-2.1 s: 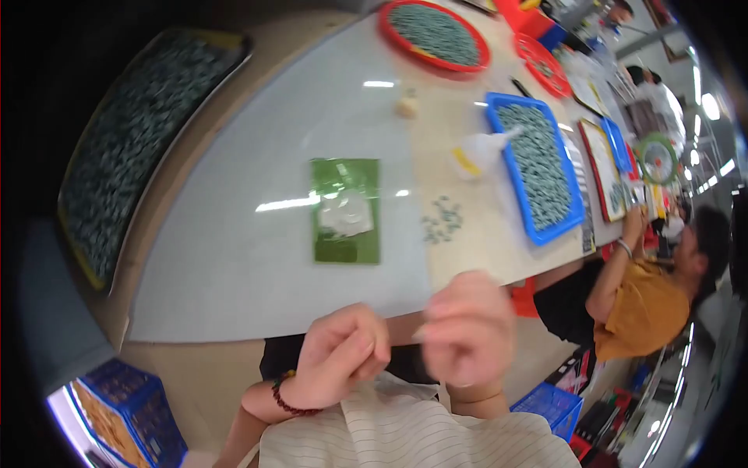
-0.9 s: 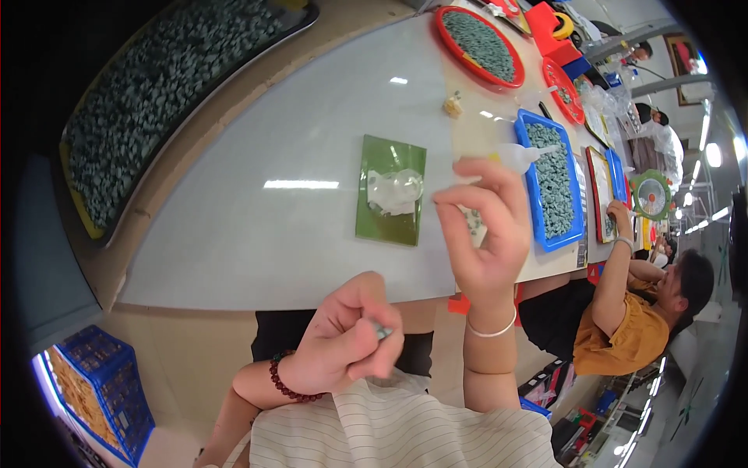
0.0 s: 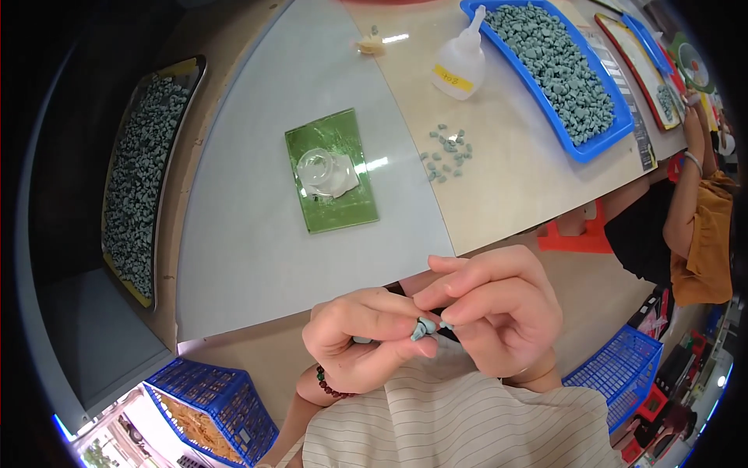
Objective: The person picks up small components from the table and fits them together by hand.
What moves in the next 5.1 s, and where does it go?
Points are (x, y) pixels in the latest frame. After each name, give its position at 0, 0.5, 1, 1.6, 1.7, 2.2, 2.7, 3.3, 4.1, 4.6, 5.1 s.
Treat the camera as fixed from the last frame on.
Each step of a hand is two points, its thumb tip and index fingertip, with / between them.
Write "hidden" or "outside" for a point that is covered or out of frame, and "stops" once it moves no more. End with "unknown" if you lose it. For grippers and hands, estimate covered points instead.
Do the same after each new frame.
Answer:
handful of gray-green plastic parts: (361, 339) hidden hidden (388, 315) (398, 310) (378, 344) hidden hidden (360, 290) (318, 327) (306, 320)
gray-green plastic figure body: (423, 329) (433, 326) (442, 330) (450, 327) (449, 328) hidden hidden hidden hidden hidden hidden
tiny gray-green plastic piece: hidden hidden hidden hidden hidden hidden hidden (426, 287) (373, 208) (343, 164) (382, 246)
gray-green plastic figure body: hidden hidden hidden hidden hidden hidden hidden hidden hidden (358, 334) (355, 312)
left hand: (428, 343)/(397, 326) (444, 351)/(407, 328) (452, 360)/(417, 334) (450, 347)/(431, 317) (443, 334)/(434, 310) (383, 273)/(408, 292) (368, 307)/(388, 333) (411, 295)/(413, 284) (377, 302)/(393, 260) (352, 339)/(363, 324) (359, 335)/(343, 308)
right hand: (449, 312)/(453, 310) (444, 313)/(442, 319) (452, 327)/(481, 329) (456, 339)/(483, 316) (437, 344)/(448, 310) (585, 124)/(589, 105) (482, 178)/(476, 168) (439, 281)/(432, 277) (410, 216)/(393, 204) (368, 155)/(348, 152) (383, 242)/(370, 237)

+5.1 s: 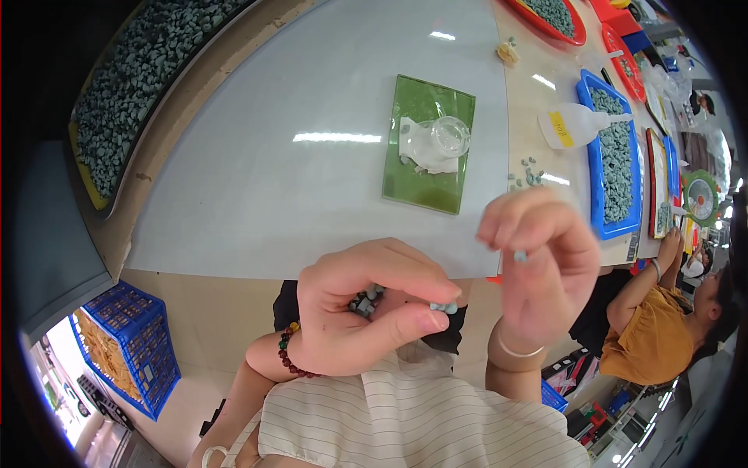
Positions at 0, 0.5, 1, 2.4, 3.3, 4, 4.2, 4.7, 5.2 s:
handful of gray-green plastic parts: (367, 301) (391, 320) (399, 320) (444, 313) (456, 325) (431, 309) (418, 311) hidden hidden
tiny gray-green plastic piece: (520, 255) (486, 319) (489, 316) hidden hidden hidden hidden hidden hidden
gray-green plastic figure body: (443, 308) (474, 322) (483, 326) hidden hidden hidden hidden hidden hidden
left hand: (444, 334)/(425, 299) (460, 343)/(449, 315) (478, 356)/(458, 326) (456, 260)/(472, 280) (482, 331)/(493, 341) (471, 302)/(471, 309) (457, 300)/(450, 307) (450, 309)/(442, 318) (425, 292)/(412, 299)
right hand: (520, 251)/(512, 242) (476, 306)/(487, 303) (483, 331)/(496, 314) (623, 191)/(631, 185) (546, 192)/(547, 182) (519, 256)/(536, 251) (474, 309)/(490, 304) (465, 326)/(480, 313) (471, 317)/(487, 311)

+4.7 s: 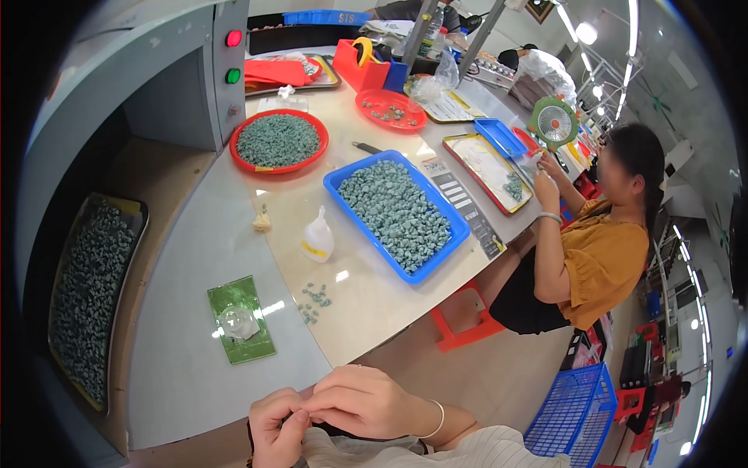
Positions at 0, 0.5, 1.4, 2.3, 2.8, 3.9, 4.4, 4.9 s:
handful of gray-green plastic parts: hidden hidden (285, 424) (267, 426) (256, 427) hidden (199, 452) (241, 442)
tiny gray-green plastic piece: hidden hidden (260, 310) (269, 329) (304, 413) hidden hidden hidden
gray-green plastic figure body: hidden hidden (310, 405) (282, 409) (292, 404) (171, 422) (172, 446) (181, 466)
left hand: (305, 408)/(313, 415) (281, 405)/(289, 413) (314, 412)/(314, 402) (285, 411)/(282, 404) (295, 416)/(277, 404) (172, 443)/(171, 419) (173, 463)/(175, 445) outside/(176, 463)
right hand: (319, 414)/(313, 401) (309, 406)/(307, 398) (264, 306)/(259, 305) (267, 331)/(262, 325) (291, 391)/(303, 390) outside (332, 424)/(326, 421) (329, 428)/(329, 426)

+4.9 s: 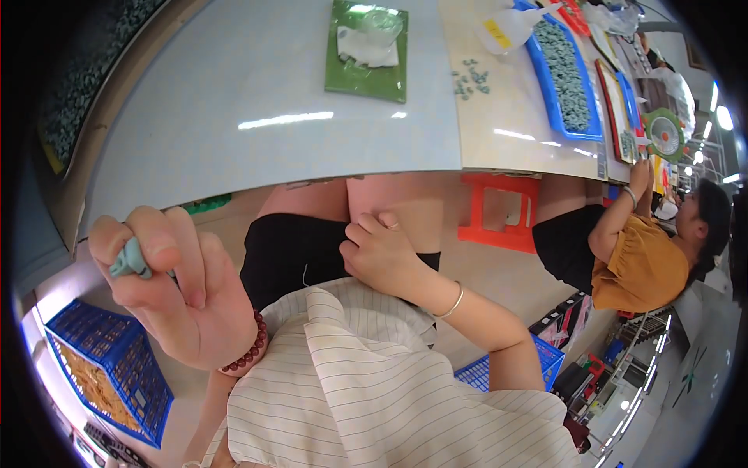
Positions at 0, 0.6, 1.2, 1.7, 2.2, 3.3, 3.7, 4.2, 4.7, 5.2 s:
handful of gray-green plastic parts: (294, 218) (382, 218) (420, 189) (411, 184) (401, 178) (378, 158) (370, 162) (376, 188) (382, 212) hidden
tiny gray-green plastic piece: hidden (481, 220) (484, 207) (487, 197) (491, 142) (482, 129) (483, 125) (498, 178) (475, 196) (459, 206)
gray-green plastic figure body: (131, 259) (447, 204) (482, 190) hidden hidden (428, 178) (419, 172) (445, 178) (461, 205) (456, 217)
left hand: (128, 312)/(124, 249) (444, 218)/(461, 198) (469, 197)/(476, 193) (468, 188)/(469, 187) (470, 176)/(457, 181) (454, 162)/(418, 195) (434, 172)/(429, 177) (461, 184)/(453, 174) (459, 227)/(443, 192) (445, 234)/(434, 211)
right hand: (358, 257)/(360, 255) (461, 218)/(474, 191) (485, 207)/(500, 162) (474, 192)/(491, 172) (505, 140)/(507, 136) (514, 144)/(515, 128) (496, 131)/(499, 122) (504, 174)/(515, 164) (477, 190)/(496, 177) (466, 217)/(484, 194)

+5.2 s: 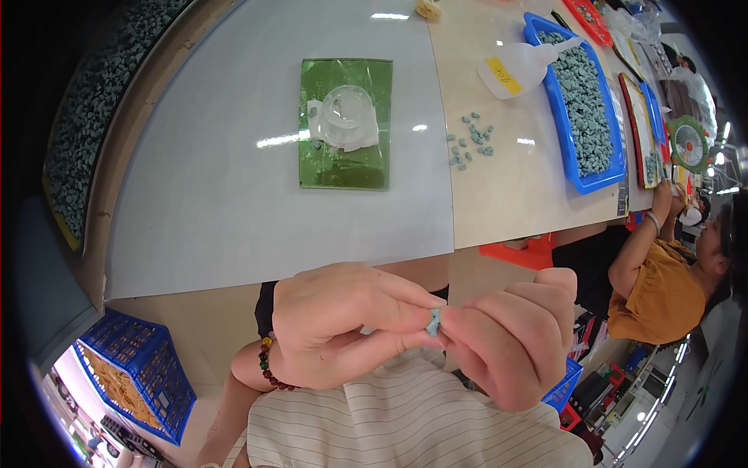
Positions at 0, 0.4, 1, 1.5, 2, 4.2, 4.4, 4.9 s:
tiny gray-green plastic piece: (437, 315) (443, 323) (451, 334) hidden hidden (379, 319) (381, 316) (390, 318)
gray-green plastic figure body: (432, 325) (439, 338) (441, 342) (441, 323) (434, 310) (363, 318) (373, 314) (383, 318)
left hand: (423, 336)/(409, 324) (429, 335)/(426, 322) (435, 355)/(427, 332) (419, 324)/(421, 332) (410, 310)/(419, 318) (350, 311)/(333, 319) (353, 318)/(344, 315) (361, 328)/(356, 324)
right hand: (445, 323)/(461, 311) (455, 312)/(465, 310) (440, 330)/(464, 314) (452, 332)/(460, 314) (437, 323)/(454, 303) (380, 330)/(403, 302) (389, 320)/(400, 298) (395, 317)/(403, 303)

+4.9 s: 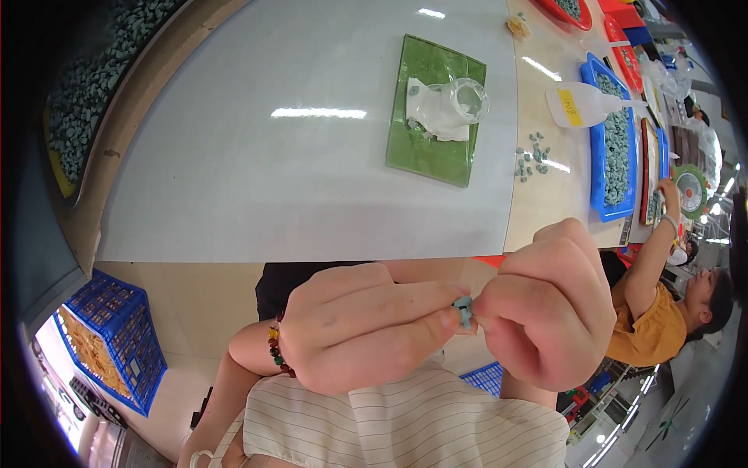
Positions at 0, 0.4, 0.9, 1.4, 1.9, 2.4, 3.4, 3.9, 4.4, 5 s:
handful of gray-green plastic parts: hidden (376, 301) (395, 293) (412, 292) (432, 281) (425, 281) (409, 282) (394, 290) (377, 298) (396, 311)
gray-green plastic figure body: (463, 310) (474, 317) (581, 260) hidden hidden hidden hidden hidden hidden hidden
tiny gray-green plastic piece: hidden hidden hidden hidden hidden (498, 297) (493, 269) (485, 113) (532, 232) (503, 325)
gray-green plastic figure body: hidden hidden hidden hidden hidden hidden hidden hidden (440, 305) (478, 317)
left hand: (429, 319)/(436, 315) (456, 327)/(463, 299) (457, 287)/(470, 306) (426, 212)/(447, 214) (479, 282)/(495, 276) (484, 288)/(477, 295) (465, 281)/(451, 291) (425, 215)/(447, 264) (443, 324)/(450, 298) (470, 339)/(460, 300)
right hand: (472, 311)/(494, 297) (495, 344)/(533, 312) (571, 252)/(594, 238) (551, 180)/(553, 168) (493, 288)/(516, 282) (491, 292)/(509, 288) (487, 258)/(504, 249) (505, 118)/(506, 111) (537, 229)/(521, 230) (487, 316)/(511, 308)

